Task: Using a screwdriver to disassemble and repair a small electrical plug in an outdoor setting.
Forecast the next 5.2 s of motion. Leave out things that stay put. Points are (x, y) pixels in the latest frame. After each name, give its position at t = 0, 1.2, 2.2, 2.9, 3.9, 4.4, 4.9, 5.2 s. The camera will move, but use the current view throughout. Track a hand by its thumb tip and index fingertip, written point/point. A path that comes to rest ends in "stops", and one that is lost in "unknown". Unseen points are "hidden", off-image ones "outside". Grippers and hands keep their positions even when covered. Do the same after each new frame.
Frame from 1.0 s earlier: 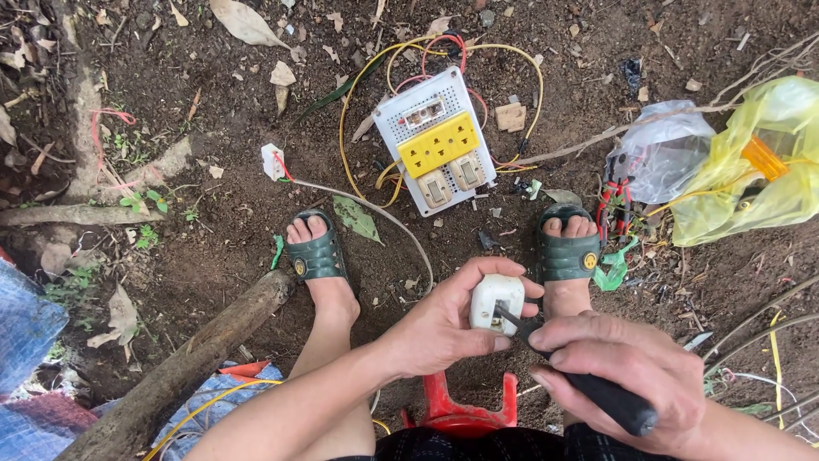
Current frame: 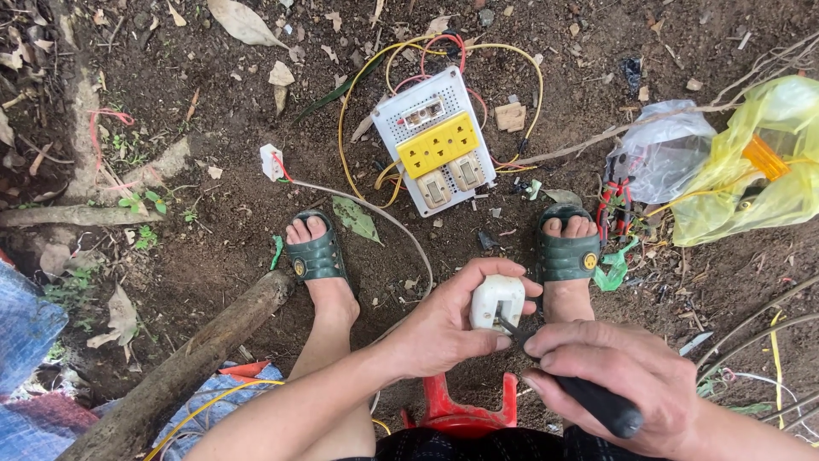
white plastic switch housing: (498, 303) (493, 299) (455, 288) (445, 288) (485, 293) (489, 303) stops
black-handled screwdriver: (576, 382) (618, 367) (548, 185) (564, 186) (616, 282) (610, 288) (583, 324) (554, 338)
small pale green plastic piece: (534, 188) (534, 188) (534, 188) (530, 191) (642, 313) (587, 322) (494, 339) (471, 347)
left hand: (514, 345)/(520, 275) (507, 340)/(517, 270) (471, 327)/(479, 255) (461, 327)/(469, 255) (491, 299)/(504, 259) (486, 293)/(509, 270) (477, 296)/(505, 261) (480, 295)/(506, 256)
right hand: (526, 385)/(544, 366) (558, 370)/(581, 344) (537, 198)/(556, 182) (545, 197)/(553, 189) (604, 301)/(575, 271) (591, 314)/(574, 273) (529, 352)/(528, 300) (504, 345)/(505, 303)

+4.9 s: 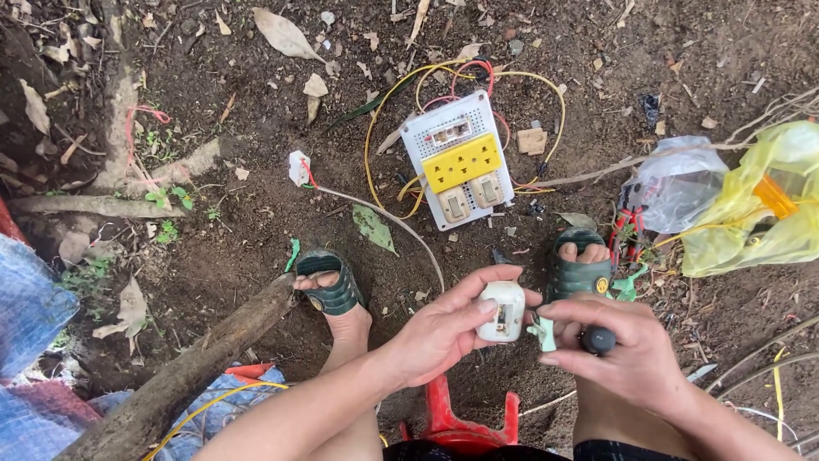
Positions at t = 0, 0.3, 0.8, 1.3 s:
black-handled screwdriver: (596, 341) (568, 352) (551, 346) (554, 342)
small pale green plastic piece: (543, 333) (524, 337) (515, 329) (516, 323)
right hand: (542, 365)/(543, 314) (518, 356)/(522, 315) (509, 342)/(516, 307) (504, 346)/(521, 315)

